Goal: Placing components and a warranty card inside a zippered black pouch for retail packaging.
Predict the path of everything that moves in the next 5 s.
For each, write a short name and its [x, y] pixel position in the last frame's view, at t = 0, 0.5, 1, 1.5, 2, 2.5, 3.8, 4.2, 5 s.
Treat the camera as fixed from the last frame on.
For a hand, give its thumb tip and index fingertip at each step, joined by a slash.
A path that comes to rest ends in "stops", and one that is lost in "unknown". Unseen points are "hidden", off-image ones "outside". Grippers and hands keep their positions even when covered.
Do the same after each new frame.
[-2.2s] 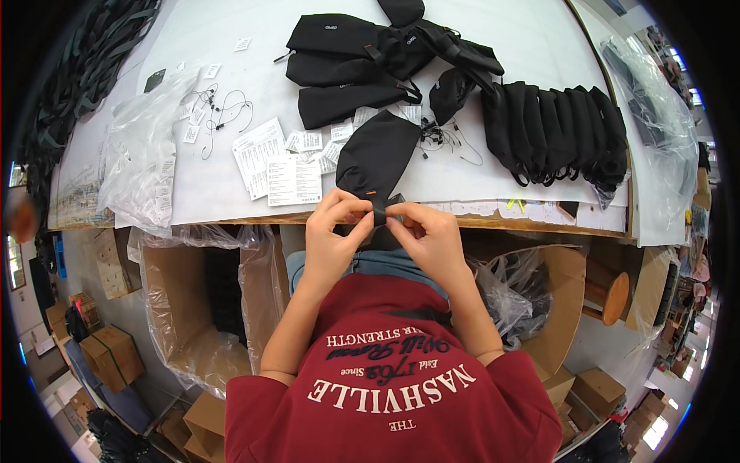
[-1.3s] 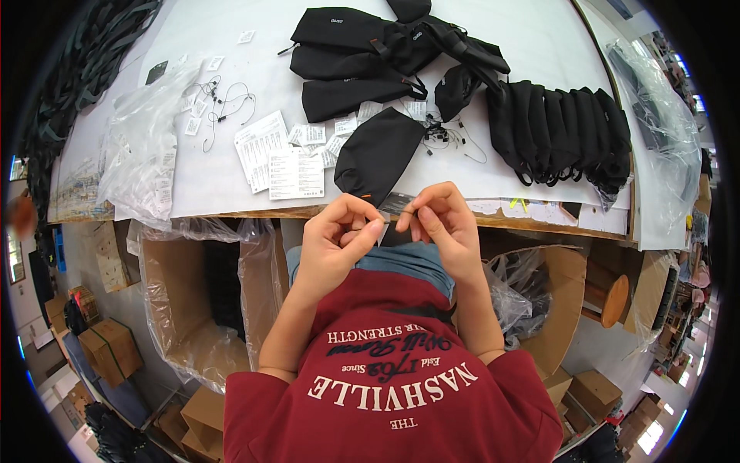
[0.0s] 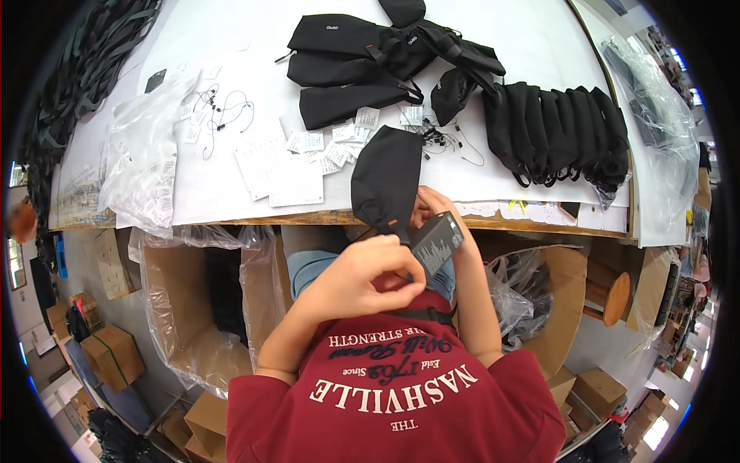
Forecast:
black zippered pouch: [387, 176] [395, 204] [384, 215] [384, 228] [378, 239] [362, 277] [384, 234] [382, 240] [379, 219]
black and white tag card: [436, 243] hidden hidden hidden hidden [493, 252] [411, 208] hidden hidden
left hand: [417, 288]/[414, 282] [367, 220]/[397, 202] [363, 228]/[373, 220] [364, 241]/[375, 233] [351, 259]/[342, 245] [351, 303]/[353, 295] [364, 257]/[367, 243] [370, 255]/[373, 245] [375, 208]/[377, 191]
right hand: [419, 188]/[407, 192] [415, 219]/[428, 216] [406, 221]/[417, 215] [397, 227]/[406, 218] [421, 264]/[418, 237] [484, 274]/[462, 230] [420, 212]/[441, 220] [391, 252]/[405, 245] [414, 245]/[427, 241]

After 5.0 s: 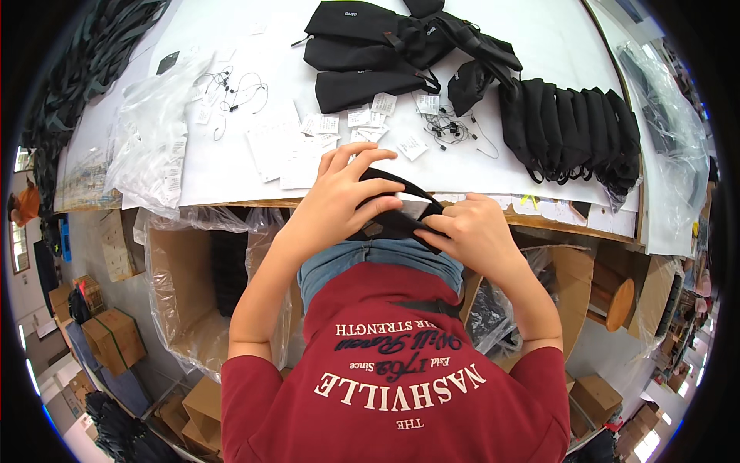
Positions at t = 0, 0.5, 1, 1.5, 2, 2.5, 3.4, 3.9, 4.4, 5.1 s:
black zippered pouch: [391, 206] [359, 179] [399, 223] [367, 191] [346, 178] [342, 176] [390, 211] [406, 241] [601, 107] [596, 117]
left hand: [387, 195]/[390, 178] [351, 181]/[350, 164] [402, 221]/[402, 189] [369, 177]/[375, 162] [342, 161]/[351, 146] [340, 160]/[348, 146] [344, 220]/[304, 161] [349, 253]/[361, 228] [318, 196]/[332, 194] [298, 171]/[276, 146]
right hand: [424, 235]/[438, 230] [416, 208]/[416, 208] [435, 164]/[434, 150] [409, 224]/[415, 215] [391, 268]/[394, 256] [394, 256]/[397, 246] [440, 230]/[445, 183] [461, 249]/[461, 230] [609, 149]/[619, 140] [540, 151]/[551, 144]

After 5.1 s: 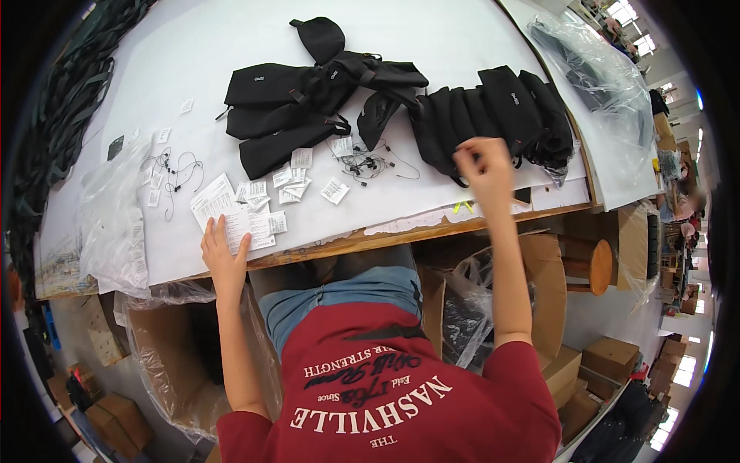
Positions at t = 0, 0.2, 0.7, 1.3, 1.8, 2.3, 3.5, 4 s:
black zippered pouch: [264, 86] [264, 86] [264, 86] [264, 86] [264, 86] [264, 86] [268, 87] [346, 156]
black and white tag card: [249, 229] [247, 229] [241, 230] [304, 268] [312, 273] [322, 303] [365, 267] hidden
thin black tag string: hidden [404, 173] [441, 143] [329, 248] [330, 249] [330, 272] [357, 239] [349, 210]
left hand: [244, 237]/[220, 217] [241, 235]/[217, 222] [232, 234]/[225, 230] [321, 268]/[308, 257] [320, 269]/[315, 261] [318, 278]/[323, 272] [314, 109]/[306, 105] [335, 205]/[341, 196]
right hand: [458, 157]/[468, 147] [405, 179]/[410, 176] [425, 141]/[430, 146] [332, 253]/[337, 247] [334, 255]/[339, 246] [334, 275]/[338, 266] [362, 246]/[358, 246] [355, 215]/[355, 211]

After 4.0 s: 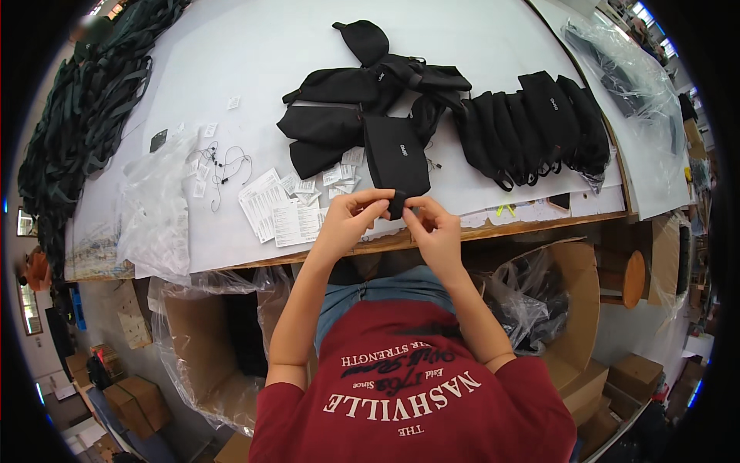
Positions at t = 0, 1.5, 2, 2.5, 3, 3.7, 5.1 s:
black zippered pouch: [395, 156] [375, 176] [376, 177] [373, 178] [389, 188] [372, 244] [396, 296]
black and white tag card: hidden [384, 241] [385, 243] [382, 242] [411, 277] hidden [494, 193]
thin black tag string: [399, 208] [387, 242] [386, 245] [382, 238] hidden hidden hidden
left hand: [385, 203]/[391, 194] [378, 241]/[377, 242] [378, 244]/[378, 244] [382, 250]/[378, 249] [399, 264]/[401, 249] [367, 269]/[376, 254] [390, 321]/[391, 308]
right hand: [404, 213]/[404, 209] [396, 240]/[392, 226] [395, 245]/[393, 230] [390, 240]/[389, 230] [401, 202]/[411, 204] [400, 248]/[407, 243] [513, 189]/[479, 178]

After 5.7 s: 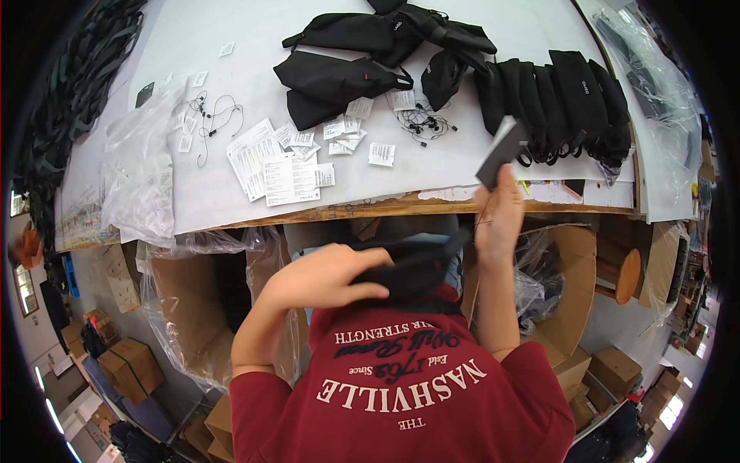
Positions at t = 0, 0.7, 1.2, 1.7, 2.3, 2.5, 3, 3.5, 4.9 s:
black zippered pouch: [399, 266] [394, 248] [377, 247] [387, 219] [338, 188] [343, 192] [382, 216] [356, 193] [359, 187]
small white sachet: [325, 175] [325, 175] [320, 178] [350, 185] hidden hidden hidden hidden hidden
left hand: [386, 293]/[383, 275] [386, 267]/[385, 257] [332, 182]/[322, 161] [376, 202]/[363, 187] [331, 189]/[332, 173] [336, 194]/[335, 174] [382, 216]/[381, 193] [344, 181]/[356, 170] [319, 183]/[342, 168]
right hand: [506, 170]/[494, 181] [409, 259]/[422, 252] [414, 268]/[427, 258] [418, 243]/[422, 232] [397, 227]/[392, 217] [411, 217]/[404, 216] [409, 182]/[413, 161] [389, 234]/[389, 222] [401, 228]/[387, 188]

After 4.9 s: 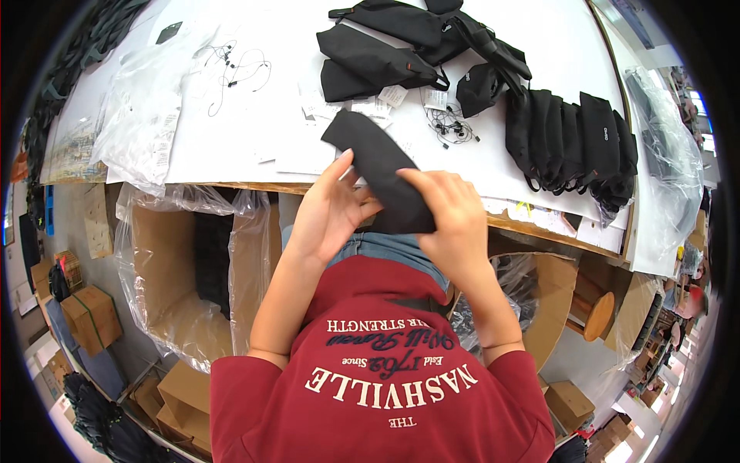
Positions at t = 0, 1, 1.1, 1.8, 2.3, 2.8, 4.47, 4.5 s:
black zippered pouch: [379, 171] [592, 130] stops
black and white tag card: [301, 150] [301, 150] [301, 150] [285, 143] [285, 143] [261, 147] [372, 183] [378, 187]
thin black tag string: hidden hidden hidden [474, 147] [492, 155] [484, 163] [461, 164] [453, 166]
left hand: [343, 156]/[366, 148] [293, 158]/[265, 133] [295, 157]/[262, 131] [260, 143]/[245, 140] [263, 143]/[243, 147] [251, 144]/[236, 147] [350, 170]/[351, 157] [362, 176]/[364, 162]
right hand: [412, 221]/[412, 178] [591, 154]/[611, 158] [592, 161]/[613, 166] [487, 161]/[493, 161] [503, 168]/[509, 164] [501, 176]/[499, 179] [484, 165]/[478, 168] [469, 168]/[464, 171]

